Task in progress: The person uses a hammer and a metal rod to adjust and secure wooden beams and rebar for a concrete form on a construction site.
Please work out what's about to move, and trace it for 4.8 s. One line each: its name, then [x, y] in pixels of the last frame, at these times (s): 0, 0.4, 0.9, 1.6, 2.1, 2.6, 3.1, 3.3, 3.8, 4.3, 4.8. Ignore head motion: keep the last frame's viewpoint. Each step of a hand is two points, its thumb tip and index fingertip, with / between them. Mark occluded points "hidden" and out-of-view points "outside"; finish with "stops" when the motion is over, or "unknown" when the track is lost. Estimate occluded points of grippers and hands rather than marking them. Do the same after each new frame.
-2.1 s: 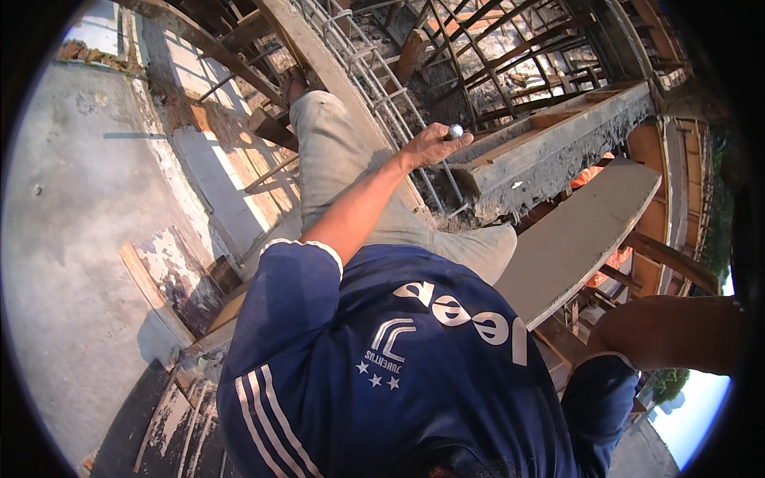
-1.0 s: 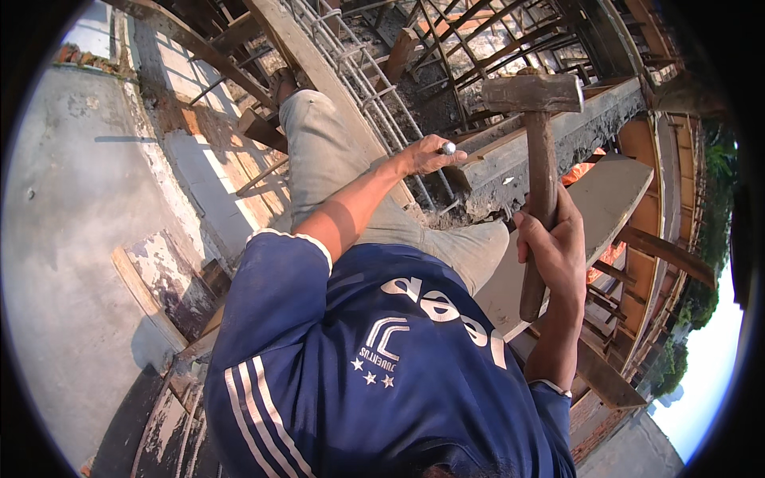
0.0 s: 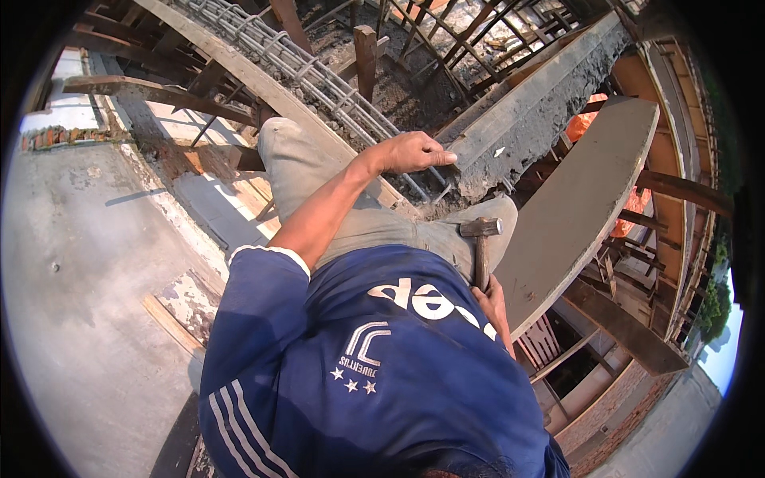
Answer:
wooden-handled sledgehammer: [482, 255] [482, 258] [485, 255] [486, 254] [511, 238] [667, 304] [479, 193] [537, 208] [550, 218] [573, 184] [603, 129]
steel chisel rod with flared head: [415, 159] [414, 177] hidden hidden hidden [427, 164] [418, 157] [394, 138] [403, 133] [416, 136] [411, 137]
left hand: [449, 151]/[421, 162] [426, 168]/[394, 170] [443, 141]/[414, 156] [415, 125]/[394, 151] [422, 131]/[405, 149] [450, 170]/[431, 168] [428, 153]/[420, 156] [420, 136]/[401, 155] [430, 127]/[406, 144] [438, 130]/[411, 145] [433, 133]/[409, 146]
right hand: [477, 286]/[481, 279] [472, 285]/[472, 280] [475, 281]/[476, 280] [475, 276]/[477, 278] [495, 265]/[500, 262] [709, 340]/[711, 318] [477, 225]/[490, 220] [517, 239]/[528, 238] [526, 249]/[533, 243] unknown

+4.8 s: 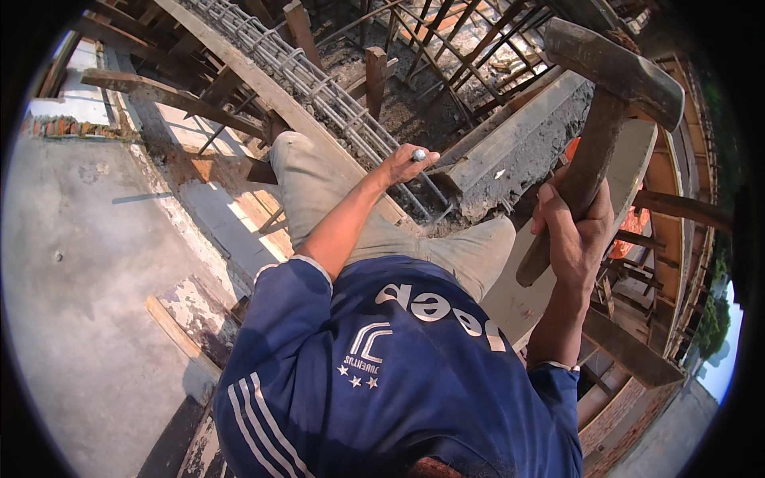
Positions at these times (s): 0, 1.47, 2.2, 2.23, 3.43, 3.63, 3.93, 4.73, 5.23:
wooden-handled sledgehammer: [594, 149] [488, 246] [489, 245] [489, 244] [489, 244] [490, 243] [490, 244] [490, 247] [665, 237]
steel chisel rod with flared head: [418, 158] hidden hidden hidden hidden hidden hidden hidden [398, 163]
left hand: [439, 154]/[416, 166] [488, 238]/[463, 228] [447, 161]/[424, 177] [446, 159]/[423, 175] [428, 129]/[410, 153] [443, 118]/[421, 142] [431, 174]/[405, 186] [434, 159]/[411, 174] [427, 155]/[408, 169]
right hand: [540, 192]/[550, 185] [479, 252]/[481, 255] [480, 251]/[481, 253] [480, 251]/[481, 253] [482, 251]/[482, 253] [482, 251]/[482, 253] [481, 252]/[482, 254] [480, 251]/[481, 255] [618, 252]/[622, 234]

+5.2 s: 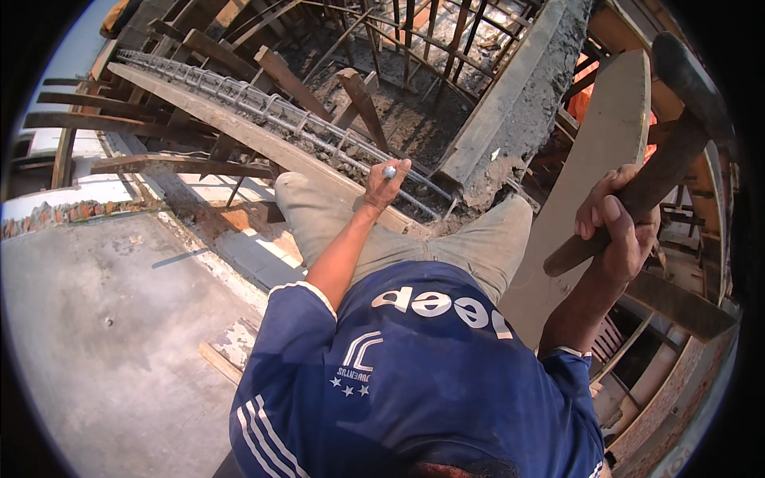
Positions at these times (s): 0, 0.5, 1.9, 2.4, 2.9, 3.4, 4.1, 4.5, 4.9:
wooden-handled sledgehammer: [663, 170] [679, 253] [468, 205] [492, 242] stops
steel chisel rod with flared head: [388, 174] [401, 165] [403, 170] [405, 164] [411, 150] [433, 96] hidden hidden hidden
left hand: [412, 159]/[401, 177] [418, 154]/[403, 172] [421, 176]/[413, 172] [462, 167]/[438, 177] [431, 115]/[412, 148] [276, 6]/[385, 85] [475, 84]/[461, 103] [473, 96]/[459, 111] [455, 95]/[436, 120]

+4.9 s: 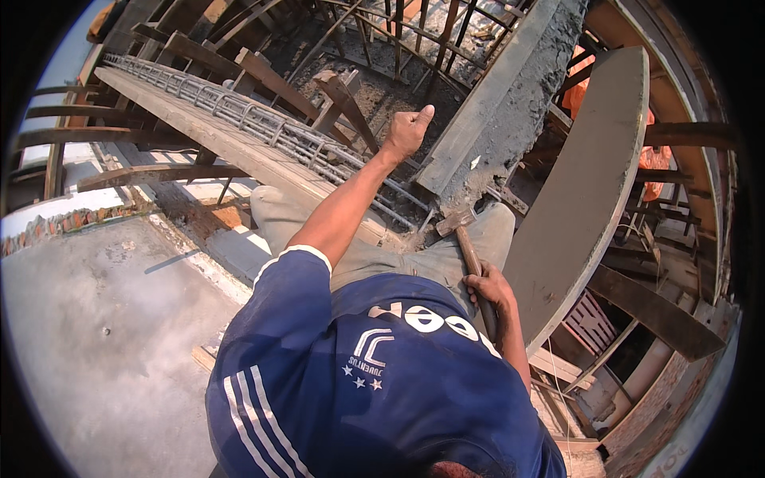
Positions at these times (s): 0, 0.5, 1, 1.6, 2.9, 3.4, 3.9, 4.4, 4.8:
wooden-handled sledgehammer: [471, 257] [471, 258] [480, 253] [487, 239] [468, 167] [524, 251] [480, 262] [482, 268] [482, 268]
steel chisel rod with flared head: hidden hidden hidden hidden [413, 148] [369, 87] [365, 92] [369, 105] [376, 92]
left hand: [428, 103]/[409, 129] [422, 79]/[409, 108] [416, 111]/[403, 138] [404, 93]/[396, 124] [428, 147]/[423, 153] [371, 80]/[367, 94] [366, 73]/[362, 89] [357, 75]/[368, 88] [368, 65]/[380, 83]
right hand: [466, 280]/[467, 274] [468, 281]/[469, 277] [473, 281]/[480, 280] [476, 267]/[485, 267] [470, 203]/[480, 195] [507, 286]/[515, 281] [475, 288]/[478, 286] stops

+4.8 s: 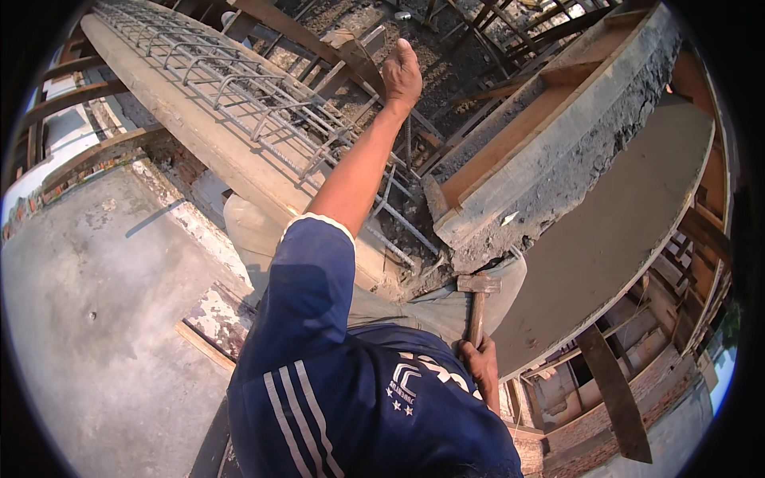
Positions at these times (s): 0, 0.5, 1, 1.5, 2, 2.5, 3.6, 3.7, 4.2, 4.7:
wooden-handled sledgehammer: [477, 317] [490, 318] [705, 132] [689, 115] [547, 165] [488, 304] [492, 297] [493, 299] [493, 301] [495, 305]
steel chisel rod with flared head: [405, 78] [425, 91] [462, 95] [455, 95] [457, 106] [416, 175] [213, 372] [232, 324] [206, 411] [323, 279]
left hand: [402, 40]/[413, 64] [438, 58]/[436, 73] [479, 70]/[473, 76] [472, 75]/[466, 87] [473, 97]/[461, 90] [439, 168]/[415, 183] [156, 374]/[215, 362] [203, 319]/[248, 326] [202, 429]/[242, 405] [332, 272]/[347, 290]
right hand: [463, 342]/[466, 339] [476, 343]/[481, 335] [679, 100]/[692, 84] unknown

